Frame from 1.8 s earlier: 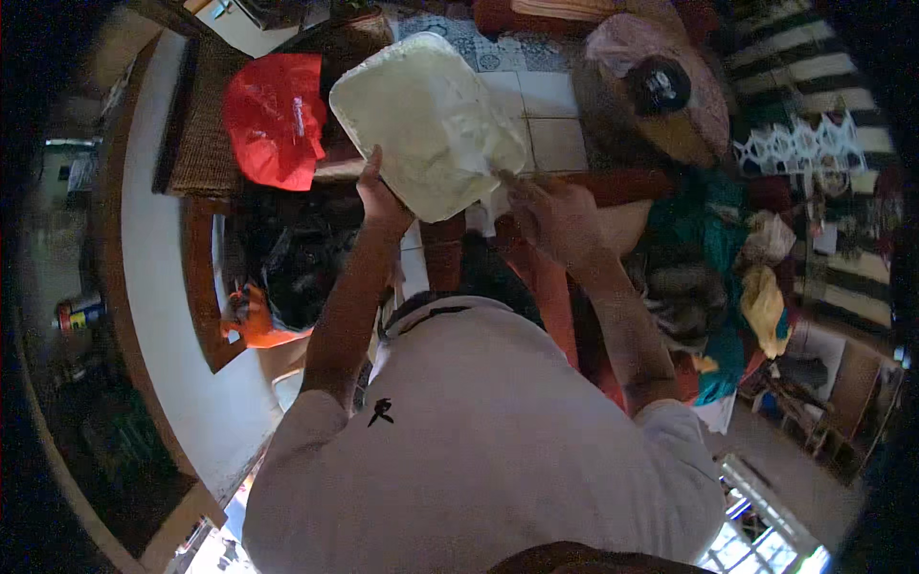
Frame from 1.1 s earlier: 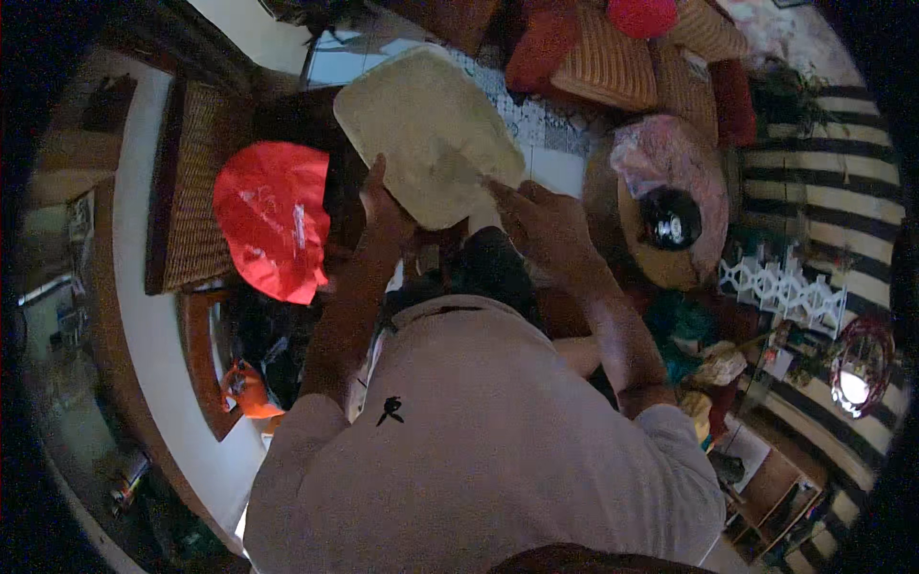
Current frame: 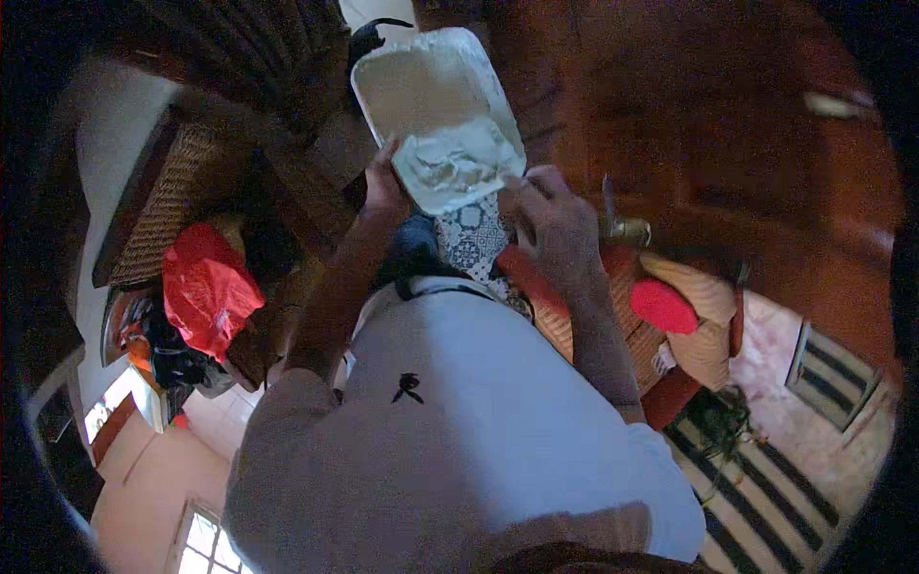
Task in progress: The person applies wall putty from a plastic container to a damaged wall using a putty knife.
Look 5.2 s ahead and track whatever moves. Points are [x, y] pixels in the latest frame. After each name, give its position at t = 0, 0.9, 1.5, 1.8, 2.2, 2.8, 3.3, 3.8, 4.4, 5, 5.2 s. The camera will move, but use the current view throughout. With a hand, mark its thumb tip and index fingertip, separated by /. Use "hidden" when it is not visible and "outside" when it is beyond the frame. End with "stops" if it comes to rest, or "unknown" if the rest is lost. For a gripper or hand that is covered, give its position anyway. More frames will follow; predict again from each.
rectangular plastic putty container: [438, 121] [309, 478] [296, 497] [284, 494] [269, 477] [252, 427] [227, 319] [211, 52] hidden hidden hidden
wooden-handled putty knife: [503, 172] [314, 497] [305, 507] [291, 504] [277, 492] [253, 442] [231, 354] [200, 86] hidden hidden hidden
left hand: [391, 142]/[424, 135] [297, 477]/[307, 474] [289, 499]/[292, 494] [279, 497]/[280, 491] [265, 480]/[267, 473] [243, 428]/[250, 422] [208, 324]/[226, 311] [185, 81]/[214, 56] unknown
right hand: [522, 219]/[511, 183] [318, 500]/[316, 498] [311, 509]/[308, 507] [297, 506]/[293, 505] [284, 495]/[279, 493] [263, 449]/[258, 443] [250, 371]/[246, 363] [222, 85]/[213, 86] unknown

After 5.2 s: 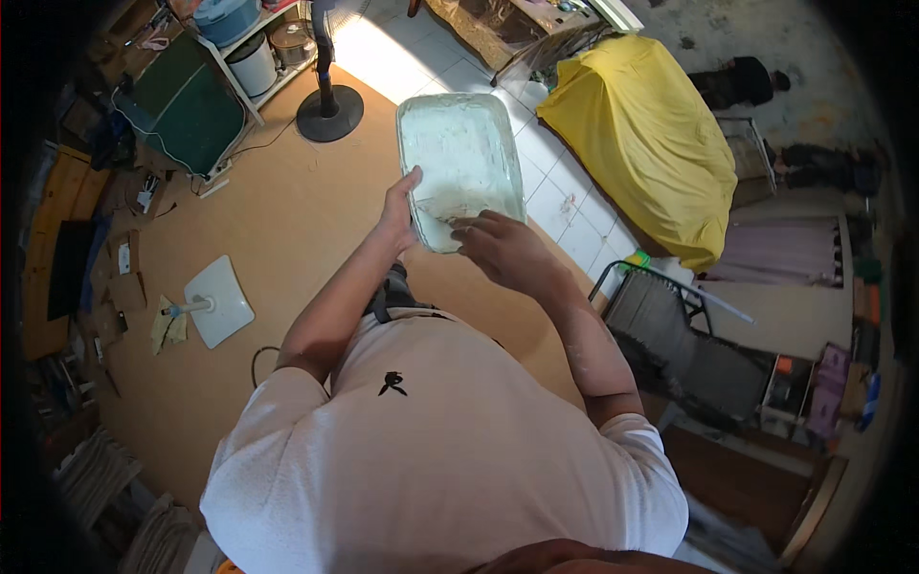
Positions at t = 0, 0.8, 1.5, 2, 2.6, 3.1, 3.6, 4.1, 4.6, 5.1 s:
rectangular plastic putty container: [459, 169] outside outside outside outside outside outside outside outside outside
wooden-handled putty knife: [451, 221] outside outside outside outside outside outside outside outside outside
left hand: [418, 165]/[449, 171] outside outside outside outside outside outside outside outside outside
right hand: [472, 249]/[467, 240] outside outside outside outside unknown

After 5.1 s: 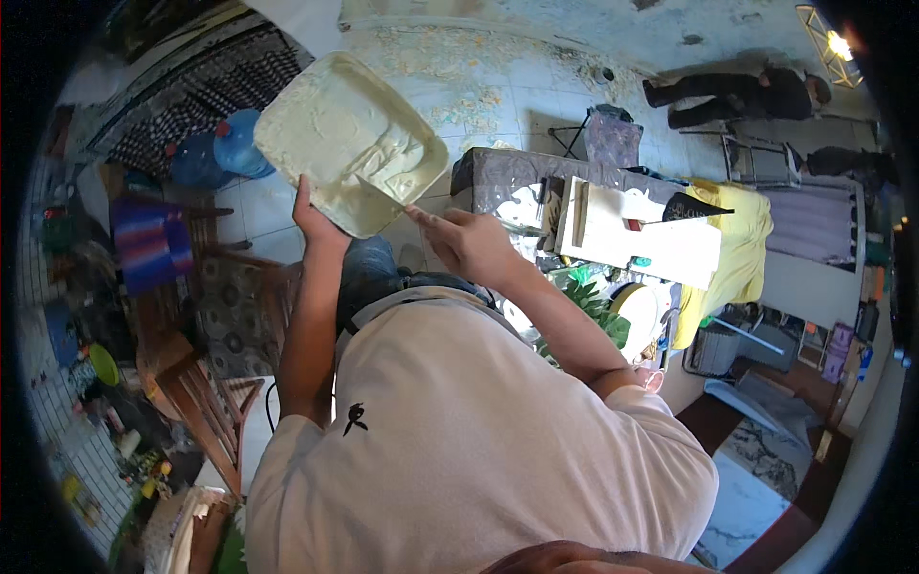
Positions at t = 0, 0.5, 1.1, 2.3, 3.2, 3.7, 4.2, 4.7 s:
rectangular plastic putty container: [349, 145] outside outside hidden [667, 45] [689, 45] [703, 22] [705, 13]
wooden-handled putty knife: [395, 202] outside outside hidden [662, 59] [685, 54] [698, 32] [702, 25]
floral folding camp chair: [609, 139] [609, 139] [609, 139] [609, 139] [623, 158] [654, 132] [674, 99] [676, 92]
left hand: [303, 174]/[329, 156] outside/[356, 5] outside unknown
right hand: [440, 240]/[415, 208] [434, 18]/outside outside [687, 23]/[686, 26] [650, 127]/[641, 128] [689, 117]/[689, 123] [715, 93]/[712, 95] [708, 83]/[708, 87]

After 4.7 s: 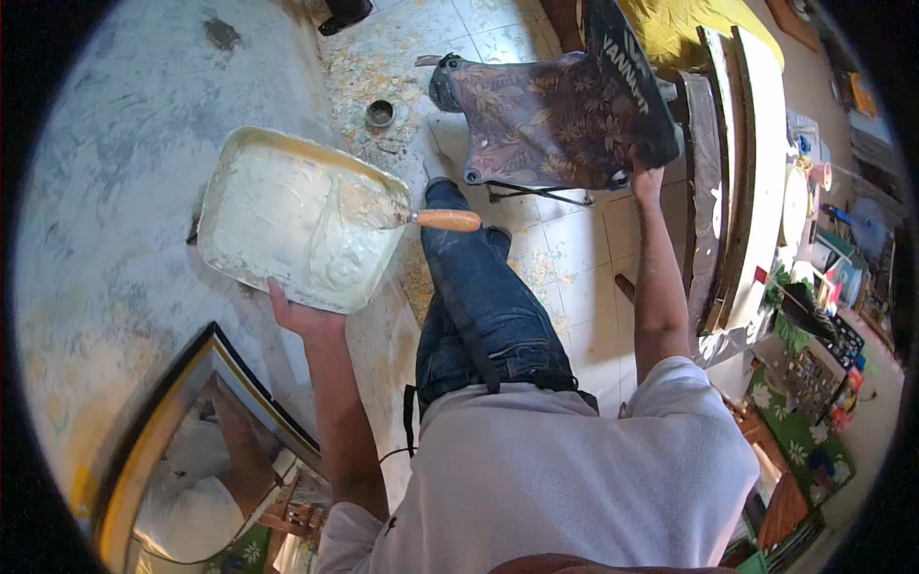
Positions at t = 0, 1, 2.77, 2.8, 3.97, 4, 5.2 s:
rectangular plastic putty container: [302, 220] [282, 121] [443, 205] [444, 210] [446, 222] [446, 222] hidden
wooden-handled putty knife: [408, 217] [356, 104] [449, 156] [449, 164] [461, 194] [460, 192] [451, 180]
left hand: [268, 278]/[288, 237] [251, 155]/[269, 143] [464, 222]/[447, 210] [461, 227]/[444, 215] [451, 234]/[441, 224] [452, 234]/[442, 224] unknown
right hand: [632, 148]/[634, 140] [479, 87]/[485, 73] [457, 152]/[451, 145] [453, 159]/[448, 152] [462, 188]/[461, 187] [461, 188]/[463, 187] [460, 164]/[455, 176]

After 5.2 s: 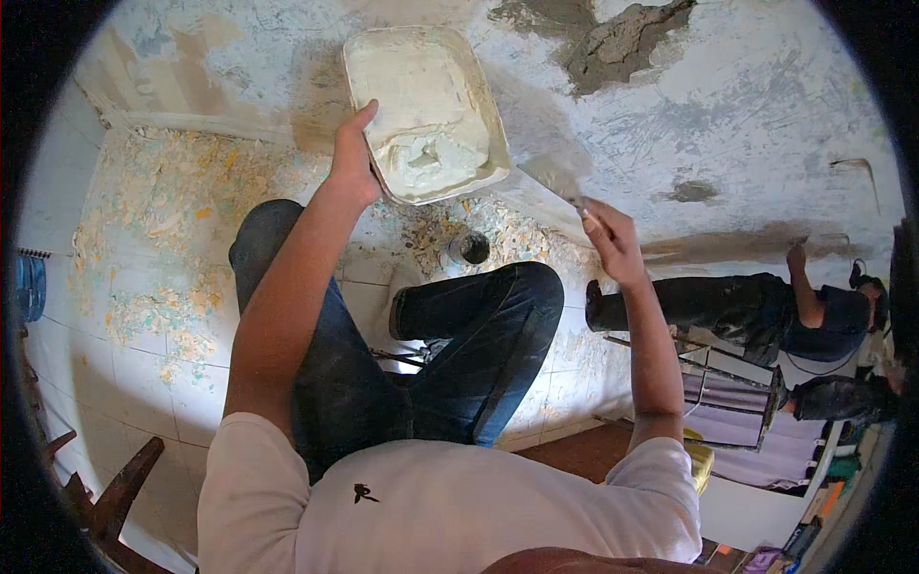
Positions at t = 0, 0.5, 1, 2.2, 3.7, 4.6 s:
rectangular plastic putty container: hidden [435, 119] [432, 124] [578, 141] [400, 129] [406, 143]
wooden-handled putty knife: [566, 191] [545, 170] [567, 138] [660, 206] [472, 229] [428, 234]
right hand: [582, 226]/[575, 200] [573, 189]/[562, 190] [595, 173]/[589, 144] [663, 248]/[666, 204] [489, 270]/[495, 235] [481, 256]/[450, 234]

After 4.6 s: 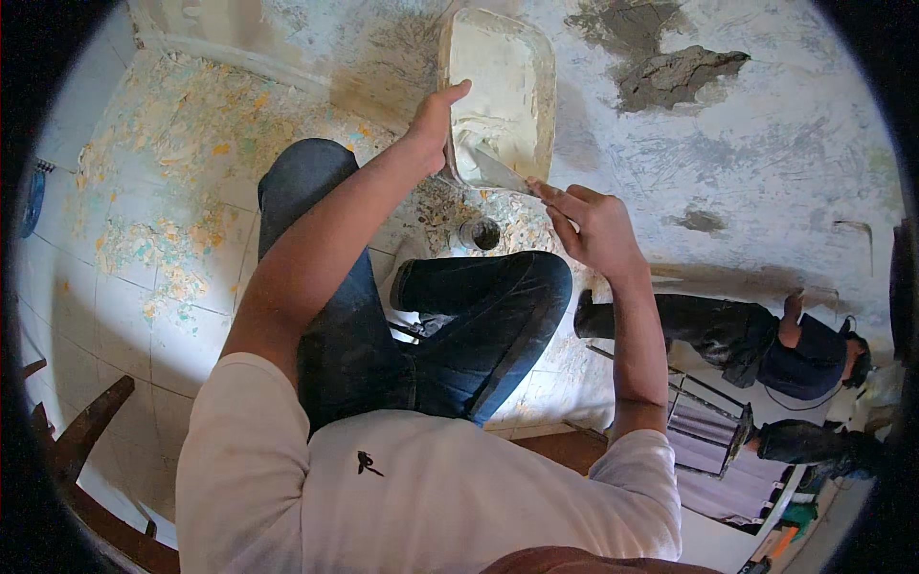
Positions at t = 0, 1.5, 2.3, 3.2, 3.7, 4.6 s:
rectangular plastic putty container: [498, 98] [510, 107] [507, 102] [509, 112] [503, 107] [535, 110]
wooden-handled putty knife: [514, 181] [549, 186] [559, 169] [556, 166] [544, 171] [569, 157]
left hand: [470, 83]/[485, 94] [473, 80]/[494, 99] [478, 80]/[500, 98] [478, 94]/[495, 110] [479, 89]/[500, 105] [500, 92]/[525, 112]
right hand: [558, 212]/[538, 185] [592, 214]/[573, 185] [582, 197]/[573, 169] [584, 197]/[575, 168] [567, 204]/[557, 179] [586, 194]/[583, 168]

